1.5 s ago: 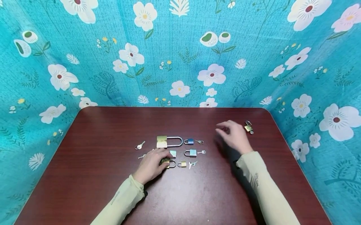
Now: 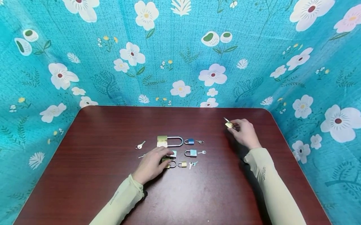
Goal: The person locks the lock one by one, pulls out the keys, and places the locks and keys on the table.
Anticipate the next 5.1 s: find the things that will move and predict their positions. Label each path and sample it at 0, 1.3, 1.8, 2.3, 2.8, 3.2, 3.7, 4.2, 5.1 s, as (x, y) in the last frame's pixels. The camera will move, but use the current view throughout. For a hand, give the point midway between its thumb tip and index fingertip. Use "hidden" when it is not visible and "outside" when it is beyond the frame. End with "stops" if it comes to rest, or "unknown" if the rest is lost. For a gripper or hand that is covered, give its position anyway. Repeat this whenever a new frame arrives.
medium brass padlock: (228, 124) (181, 149) (179, 150) (181, 149) (182, 147) (182, 148) stops
small silver key: (235, 128) (189, 149) (187, 152) (188, 149) (189, 147) (194, 142) (200, 136) (196, 131) (196, 135)
left hand: (175, 158) (175, 152) (176, 153) (180, 151) (184, 149) (184, 151) stops
right hand: (233, 126) (184, 151) (182, 152) (185, 150) (188, 148) (189, 147) (205, 137) (199, 131) (201, 134)

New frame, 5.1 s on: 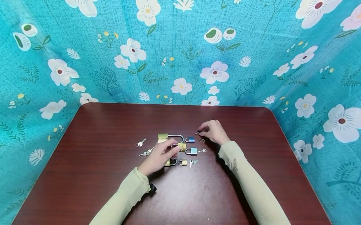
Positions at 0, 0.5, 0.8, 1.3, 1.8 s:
medium brass padlock: (181, 148) (182, 145) (183, 145) (191, 128) (189, 129)
left hand: (183, 150) (184, 148) (186, 146) (185, 136) (186, 135)
right hand: (202, 132) (188, 140) (186, 145) (193, 128) (191, 129)

